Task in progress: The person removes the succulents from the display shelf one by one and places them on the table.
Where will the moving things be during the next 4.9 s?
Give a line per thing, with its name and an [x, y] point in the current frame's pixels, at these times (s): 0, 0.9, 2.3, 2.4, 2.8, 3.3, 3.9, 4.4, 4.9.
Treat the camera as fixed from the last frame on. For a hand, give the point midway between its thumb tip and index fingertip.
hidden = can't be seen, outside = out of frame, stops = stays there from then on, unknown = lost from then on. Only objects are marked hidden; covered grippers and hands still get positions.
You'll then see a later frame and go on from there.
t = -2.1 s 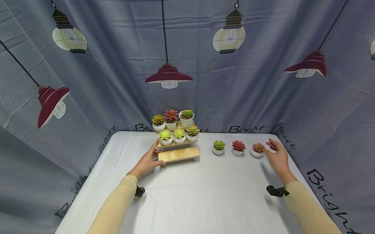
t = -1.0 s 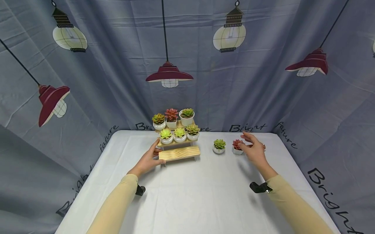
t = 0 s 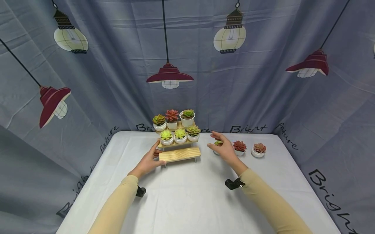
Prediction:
olive-green succulent in white pot: [193, 133] [193, 133] [193, 133] [193, 133] [193, 133] [193, 133] [195, 133] [202, 134] [207, 144]
right hand: [214, 138] [201, 136] [198, 136] [198, 136] [198, 135] [198, 135] [199, 135] [205, 136] [213, 145]

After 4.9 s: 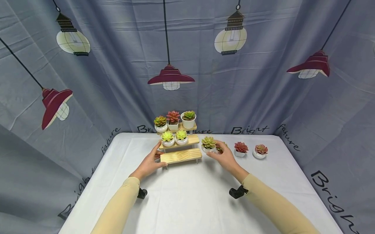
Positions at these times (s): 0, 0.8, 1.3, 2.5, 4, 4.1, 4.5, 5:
olive-green succulent in white pot: [209, 145] [220, 162] [221, 164] stops
right hand: [214, 146] [225, 163] [227, 166] [227, 168] [241, 158] [241, 158] [237, 153] [224, 149]

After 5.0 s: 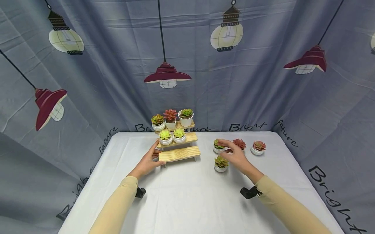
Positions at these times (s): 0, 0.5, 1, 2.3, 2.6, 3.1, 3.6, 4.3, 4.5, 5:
right hand: [222, 147] [208, 144] [197, 142] [185, 137] stops

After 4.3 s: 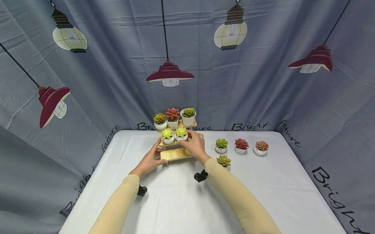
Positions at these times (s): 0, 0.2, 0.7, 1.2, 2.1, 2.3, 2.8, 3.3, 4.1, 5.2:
lime-green succulent in white pot: [182, 134] [182, 134] [182, 134] [183, 134] [198, 134] [204, 135] [221, 138] [237, 148] [244, 162] [243, 164]
right hand: [185, 136] [185, 136] [186, 136] [188, 136] [202, 136] [209, 137] [227, 140] [243, 149] [249, 164] [249, 166]

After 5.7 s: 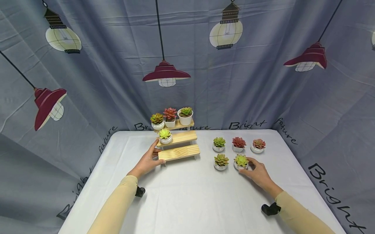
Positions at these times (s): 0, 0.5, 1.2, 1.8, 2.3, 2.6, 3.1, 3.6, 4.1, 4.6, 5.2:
right hand: [247, 165] [247, 165] [256, 164] [253, 148] [224, 139] [211, 137] [196, 140] [185, 139] [178, 138] [172, 138] [169, 137]

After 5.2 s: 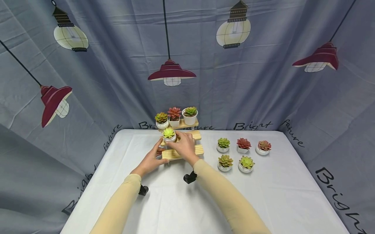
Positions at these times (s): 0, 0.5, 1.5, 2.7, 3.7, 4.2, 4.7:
lime-green succulent in white pot: [169, 135] [169, 135] [169, 136] [180, 135] [209, 133] [225, 132] [245, 136]
right hand: [173, 137] [173, 137] [173, 136] [184, 136] [213, 134] [231, 134] [251, 137]

